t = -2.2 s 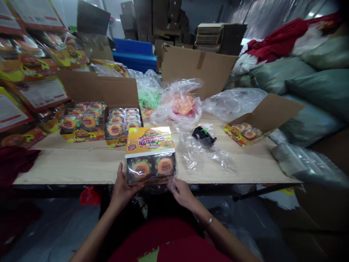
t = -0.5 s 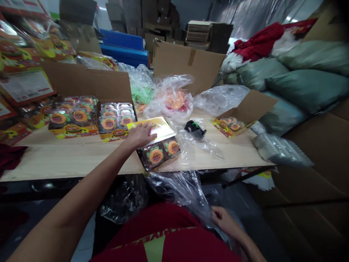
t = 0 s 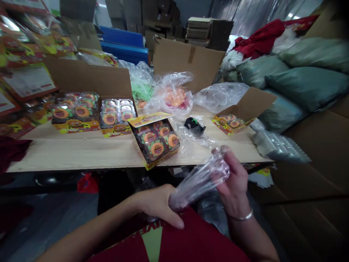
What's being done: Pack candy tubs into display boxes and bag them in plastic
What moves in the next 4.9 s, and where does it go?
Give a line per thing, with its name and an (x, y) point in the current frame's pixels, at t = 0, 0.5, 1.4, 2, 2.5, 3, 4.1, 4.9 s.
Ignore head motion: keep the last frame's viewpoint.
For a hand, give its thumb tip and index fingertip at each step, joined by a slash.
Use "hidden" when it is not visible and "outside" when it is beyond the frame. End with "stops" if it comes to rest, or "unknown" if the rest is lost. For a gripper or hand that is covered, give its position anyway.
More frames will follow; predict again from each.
clear plastic bag: (201, 180) (151, 191) (124, 188) (126, 196) (125, 192) (126, 189) (185, 173) hidden
left hand: (183, 229)/(182, 217) (141, 203)/(141, 205) (126, 185)/(129, 188) (125, 199)/(126, 195) (119, 202)/(123, 190) (127, 188)/(132, 196) (175, 177)/(181, 167) (184, 156)/(179, 162)
right hand: (223, 151)/(223, 160) (161, 190)/(157, 192) (128, 199)/(124, 194) (129, 202)/(122, 190) (129, 192)/(127, 183) (133, 188)/(138, 184) (219, 155)/(220, 156) (200, 128)/(205, 126)

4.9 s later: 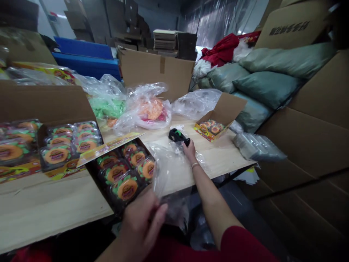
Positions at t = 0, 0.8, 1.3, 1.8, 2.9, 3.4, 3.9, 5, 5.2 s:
yellow burger candy display box: (121, 173) (102, 192) outside stops
clear plastic bag: (166, 171) outside outside outside hidden hidden hidden hidden hidden
left hand: (163, 203)/(156, 212) outside outside unknown
right hand: (183, 142)/(188, 138) (147, 176)/(142, 176) (162, 170)/(168, 175) (98, 205)/(115, 204) outside (43, 236)/(66, 226) unknown

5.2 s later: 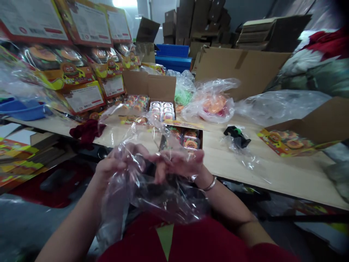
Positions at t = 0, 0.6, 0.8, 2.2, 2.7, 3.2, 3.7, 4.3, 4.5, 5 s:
clear plastic bag: (147, 178) (168, 193) (173, 192) (173, 187) (174, 179) (175, 173) (176, 183) (178, 180) (176, 174) (175, 172)
left hand: (124, 168)/(125, 164) (141, 191)/(142, 191) (156, 176)/(154, 176) (156, 162)/(153, 169) (155, 157)/(154, 161) (156, 151)/(152, 158) (157, 163)/(155, 171) (155, 154)/(154, 157) (152, 144)/(153, 150) unknown
right hand: (193, 149)/(147, 159) (203, 190)/(203, 196) (199, 183)/(205, 190) (201, 175)/(203, 178) (206, 161)/(206, 166) (207, 155)/(208, 162) (200, 168)/(200, 177) (206, 161)/(205, 168) (209, 151)/(207, 158) (206, 136)/(201, 128)

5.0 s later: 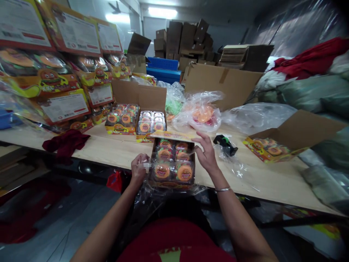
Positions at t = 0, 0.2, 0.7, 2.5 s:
clear plastic bag: (166, 188) (166, 187) (170, 179) (171, 169)
right hand: (196, 148)/(191, 140) (192, 165)/(189, 153) (204, 161)/(204, 164) (194, 159)/(193, 163)

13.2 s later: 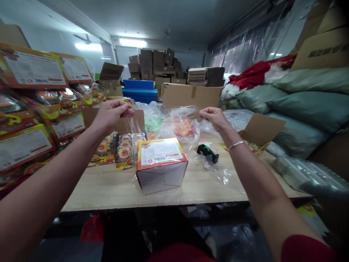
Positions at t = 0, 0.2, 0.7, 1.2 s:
clear plastic bag: (162, 141) (164, 142) (153, 147) (159, 156)
left hand: (129, 107)/(131, 108) (129, 107)/(129, 110) (132, 109)/(131, 112) (137, 158)/(137, 166)
right hand: (198, 113)/(201, 114) (205, 118)/(208, 116) (149, 172)/(144, 174) (149, 166)/(149, 163)

